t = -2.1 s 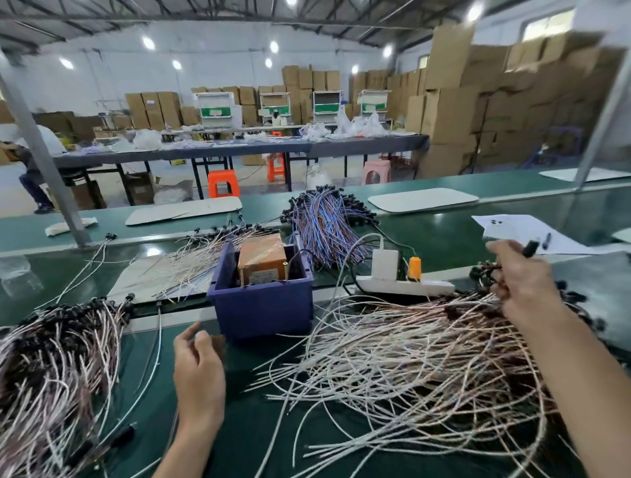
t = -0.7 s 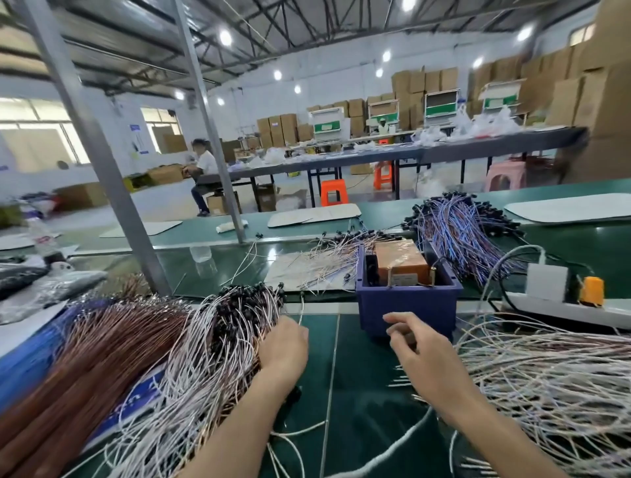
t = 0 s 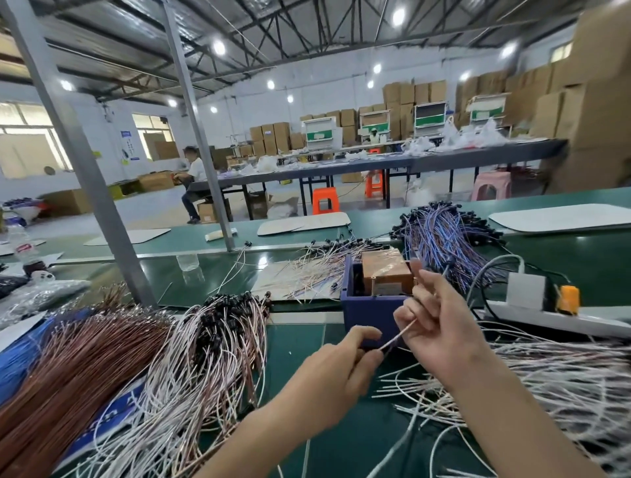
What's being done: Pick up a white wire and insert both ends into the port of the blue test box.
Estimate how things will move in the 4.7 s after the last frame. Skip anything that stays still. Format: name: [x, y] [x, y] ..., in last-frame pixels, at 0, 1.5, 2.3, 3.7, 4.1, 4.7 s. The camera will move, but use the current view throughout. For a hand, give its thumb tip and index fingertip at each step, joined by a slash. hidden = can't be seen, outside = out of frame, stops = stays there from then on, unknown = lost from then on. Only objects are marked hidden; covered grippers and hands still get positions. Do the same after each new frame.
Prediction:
white and brown wire with black bulb socket: [396, 337] [392, 349] [427, 360] [433, 355] [424, 359] [435, 380]
left hand: [384, 352]/[387, 341] [362, 330]/[360, 331] [353, 329]/[359, 336] [361, 342]/[367, 347] [365, 342]/[372, 346] [341, 335]/[348, 340]
right hand: [417, 269]/[408, 261] [397, 357]/[388, 363] [437, 312]/[432, 319] [437, 310]/[434, 305] [427, 310]/[421, 307] [453, 311]/[431, 310]

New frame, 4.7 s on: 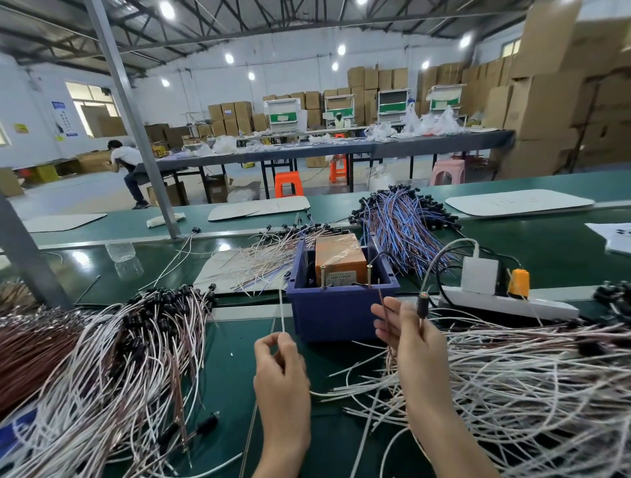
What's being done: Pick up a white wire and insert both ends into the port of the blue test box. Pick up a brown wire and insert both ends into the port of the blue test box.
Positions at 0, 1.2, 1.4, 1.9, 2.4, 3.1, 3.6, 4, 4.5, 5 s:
white and brown wire with black bulb socket: hidden hidden hidden hidden [193, 286] [355, 386] [352, 356] [313, 367] [321, 356] [341, 357]
left hand: [284, 334]/[292, 339] [220, 312]/[220, 324] [185, 318]/[184, 330] [202, 305]/[184, 303] [187, 276]/[194, 281] [341, 391]/[347, 369] [333, 370]/[334, 365] [301, 351]/[309, 340] [278, 368]/[276, 360] [279, 336]/[283, 334]
right hand: [407, 302]/[384, 301] [323, 357]/[306, 333] [310, 365]/[293, 360] [324, 353]/[307, 354] [329, 344]/[311, 341] [396, 304]/[361, 299] [383, 312]/[329, 325] [315, 360]/[291, 360] [340, 344]/[332, 346] [385, 323]/[390, 305]

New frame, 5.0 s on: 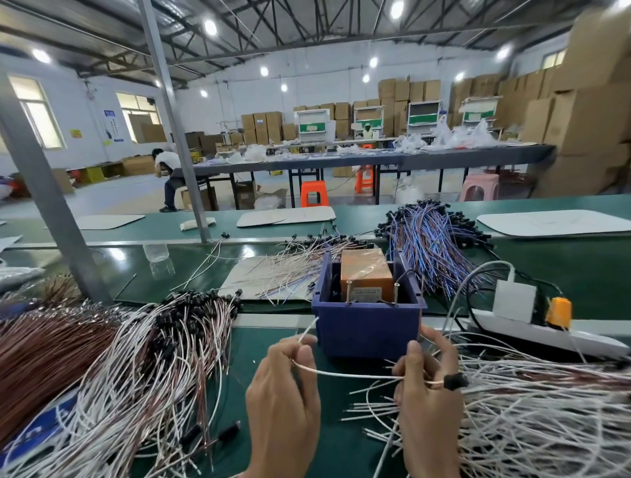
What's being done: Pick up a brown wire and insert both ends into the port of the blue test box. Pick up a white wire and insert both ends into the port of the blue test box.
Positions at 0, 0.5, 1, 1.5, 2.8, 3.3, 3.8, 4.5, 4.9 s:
white and brown wire with black bulb socket: [365, 376] [367, 384] [364, 384] [361, 394] [379, 403] [568, 349] hidden hidden hidden
left hand: [304, 350]/[308, 348] [286, 352]/[281, 311] [286, 358]/[297, 348] [297, 366]/[309, 362] [319, 365]/[331, 356] [376, 399]/[389, 376] [349, 363]/[360, 359] [217, 325]/[214, 322] [214, 319]/[204, 325]
right hand: [412, 345]/[417, 327] [404, 347]/[408, 329] [405, 352]/[408, 332] [400, 359]/[401, 330] [423, 347]/[418, 323] [627, 317]/[630, 327] [589, 324]/[578, 308] [386, 388]/[369, 376] [387, 389]/[372, 377]

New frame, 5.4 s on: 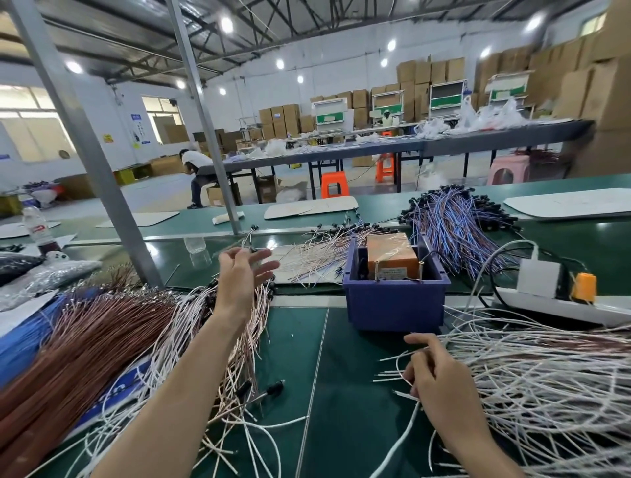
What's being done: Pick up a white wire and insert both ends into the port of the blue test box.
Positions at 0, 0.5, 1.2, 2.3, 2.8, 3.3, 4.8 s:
white and brown wire with black bulb socket: [246, 258] [409, 353] [398, 324] [383, 326] [408, 349] [407, 361] [421, 339]
left hand: [244, 250]/[253, 251] [386, 388]/[384, 379] [370, 306]/[380, 301] [319, 308]/[331, 299] [354, 327]/[361, 306] [349, 333]/[363, 324] [330, 321]/[335, 340]
right hand: [416, 355]/[402, 345] [433, 278]/[402, 277] [422, 284]/[405, 272] [409, 336]/[401, 334] [442, 318]/[433, 314] [439, 316]/[437, 298] [548, 282]/[520, 274]

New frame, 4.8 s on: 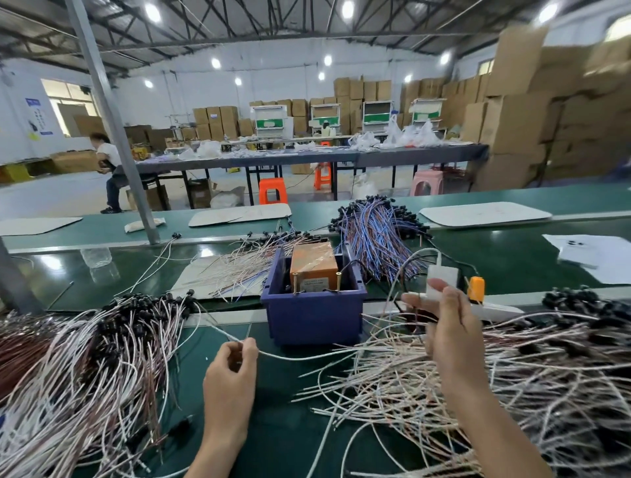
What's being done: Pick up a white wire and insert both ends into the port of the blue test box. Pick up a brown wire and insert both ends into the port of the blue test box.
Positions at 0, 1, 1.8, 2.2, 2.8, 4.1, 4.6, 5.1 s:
white and brown wire with black bulb socket: hidden hidden hidden hidden [188, 288] hidden [318, 360] [304, 367]
left hand: [249, 339]/[255, 360] [265, 359]/[242, 378] [177, 321]/[161, 326] [178, 334]/[160, 324] [185, 288]/[194, 293] unknown
right hand: [449, 288]/[426, 281] [324, 357]/[316, 345] [328, 363]/[322, 359] stops

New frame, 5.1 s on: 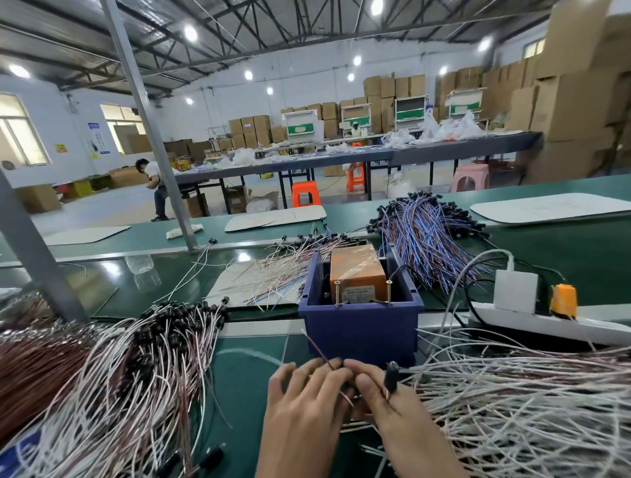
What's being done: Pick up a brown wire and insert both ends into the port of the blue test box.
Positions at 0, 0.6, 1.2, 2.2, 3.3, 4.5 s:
white and brown wire with black bulb socket: [349, 398] [330, 394] [345, 416] [388, 441] [383, 449] [382, 451]
left hand: [349, 390]/[350, 381] [300, 368]/[305, 341] [253, 368]/[263, 353] [324, 364]/[330, 365] [329, 342]/[324, 374] [328, 345]/[326, 372]
right hand: [356, 371]/[339, 359] [343, 390]/[327, 392] [394, 362]/[383, 341] [409, 353]/[410, 333] [406, 358]/[408, 332] [403, 356]/[402, 328]

